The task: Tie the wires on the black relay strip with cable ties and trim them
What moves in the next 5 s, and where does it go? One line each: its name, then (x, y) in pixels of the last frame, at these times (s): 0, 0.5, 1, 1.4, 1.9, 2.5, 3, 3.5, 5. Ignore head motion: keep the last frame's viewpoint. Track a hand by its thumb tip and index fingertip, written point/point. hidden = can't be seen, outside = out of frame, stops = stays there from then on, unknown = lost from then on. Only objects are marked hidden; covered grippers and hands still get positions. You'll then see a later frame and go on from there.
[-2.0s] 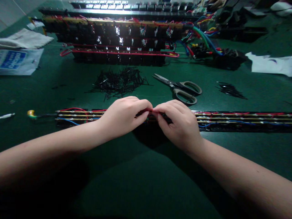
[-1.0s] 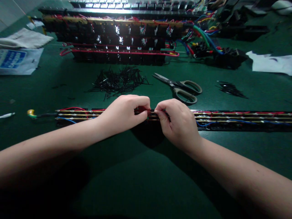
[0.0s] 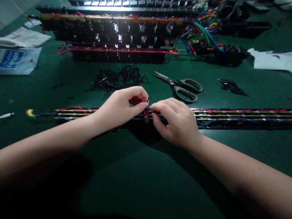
left hand: (146, 105)/(146, 104) (145, 103)/(146, 104) (145, 101)/(146, 102) (145, 103)/(146, 102) (144, 104)/(145, 103) (144, 103)/(144, 98) (144, 105)/(146, 102) (145, 105)/(147, 107) (133, 129)/(134, 136)
right hand: (153, 113)/(150, 110) (153, 114)/(148, 110) (152, 114)/(148, 111) (152, 114)/(148, 111) (153, 114)/(149, 112) (152, 114)/(148, 112) (152, 113)/(149, 111) (153, 114)/(148, 111) (151, 113)/(147, 104)

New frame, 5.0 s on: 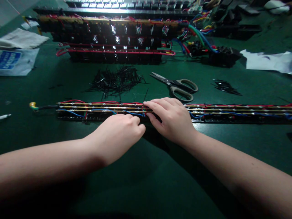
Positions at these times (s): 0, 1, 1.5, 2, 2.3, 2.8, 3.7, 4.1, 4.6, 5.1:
black cable tie: hidden hidden hidden hidden hidden (139, 137) (139, 133) (142, 130) (141, 123) (138, 122)
left hand: (131, 128)/(132, 135) (115, 171)/(118, 176) (132, 117)/(129, 108) (132, 117)/(131, 105) (131, 115)/(130, 106) stops
right hand: (148, 112)/(145, 104) (148, 112)/(145, 104) (148, 113)/(146, 105) (148, 114)/(146, 108) (144, 128)/(140, 118) (141, 137)/(144, 138) (141, 133)/(144, 134) (143, 132)/(144, 134) (148, 126)/(140, 124) (148, 127)/(138, 121)

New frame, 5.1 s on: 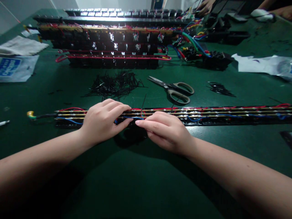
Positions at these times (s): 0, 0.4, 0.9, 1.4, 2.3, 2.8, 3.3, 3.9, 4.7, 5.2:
black cable tie: (137, 125) (140, 124) (142, 122) (145, 121) (143, 126) (142, 128) (142, 128) (144, 127) (156, 107) (149, 111)
right hand: (147, 130)/(137, 124) (148, 127)/(140, 125) (147, 123)/(142, 121) (148, 122)/(145, 119) (148, 130)/(142, 130) (148, 135)/(142, 132) (147, 133)/(142, 132) (148, 133)/(143, 132) (162, 103)/(163, 99) (154, 107)/(151, 107)

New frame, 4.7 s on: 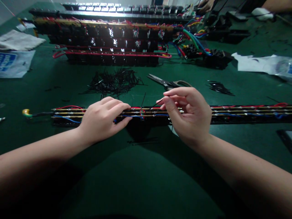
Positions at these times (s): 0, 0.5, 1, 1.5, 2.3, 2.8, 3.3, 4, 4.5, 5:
black cable tie: (156, 104) (149, 108) (147, 109) (147, 110) (145, 114) (145, 115) (144, 117) (143, 118) stops
left hand: (129, 116)/(128, 109) (129, 116)/(128, 109) (129, 121)/(134, 112) (131, 126)/(137, 122) (131, 129)/(140, 127) (131, 131)/(140, 126) (130, 132)/(140, 125) (130, 134)/(142, 123) (135, 138)/(141, 125) (135, 139)/(143, 124)
right hand: (163, 100)/(164, 96) (154, 105)/(152, 104) (152, 108)/(148, 107) (152, 108)/(149, 108) (150, 112)/(146, 112) (150, 113)/(146, 112) (147, 117)/(145, 116) (147, 119)/(144, 119) (146, 121)/(144, 122) (147, 122)/(144, 122)

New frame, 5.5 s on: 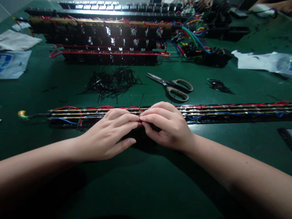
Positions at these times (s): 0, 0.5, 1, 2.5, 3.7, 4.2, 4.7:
left hand: (133, 138)/(142, 125) (134, 142)/(141, 125) (133, 138)/(141, 124) (133, 135)/(141, 120) (132, 128)/(141, 119) (136, 120)/(138, 121) (138, 122)/(138, 123)
right hand: (143, 123)/(141, 123) (143, 122)/(142, 123) (144, 122)/(142, 124) (146, 120)/(144, 122) (147, 118)/(146, 122) (146, 121)/(143, 123) (143, 123)/(140, 118)

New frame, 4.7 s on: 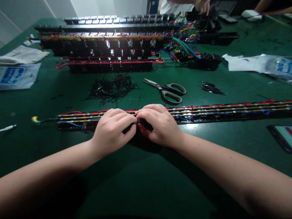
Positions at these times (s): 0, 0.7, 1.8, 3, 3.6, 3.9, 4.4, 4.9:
left hand: (136, 123)/(137, 124) (136, 126)/(138, 127) (140, 135)/(140, 135) (140, 135)/(140, 135) (141, 135)/(138, 137) (139, 134)/(136, 136) (138, 132)/(133, 134) (139, 137)/(134, 140)
right hand: (141, 124)/(138, 120) (140, 123)/(138, 120) (142, 120)/(140, 118) stops

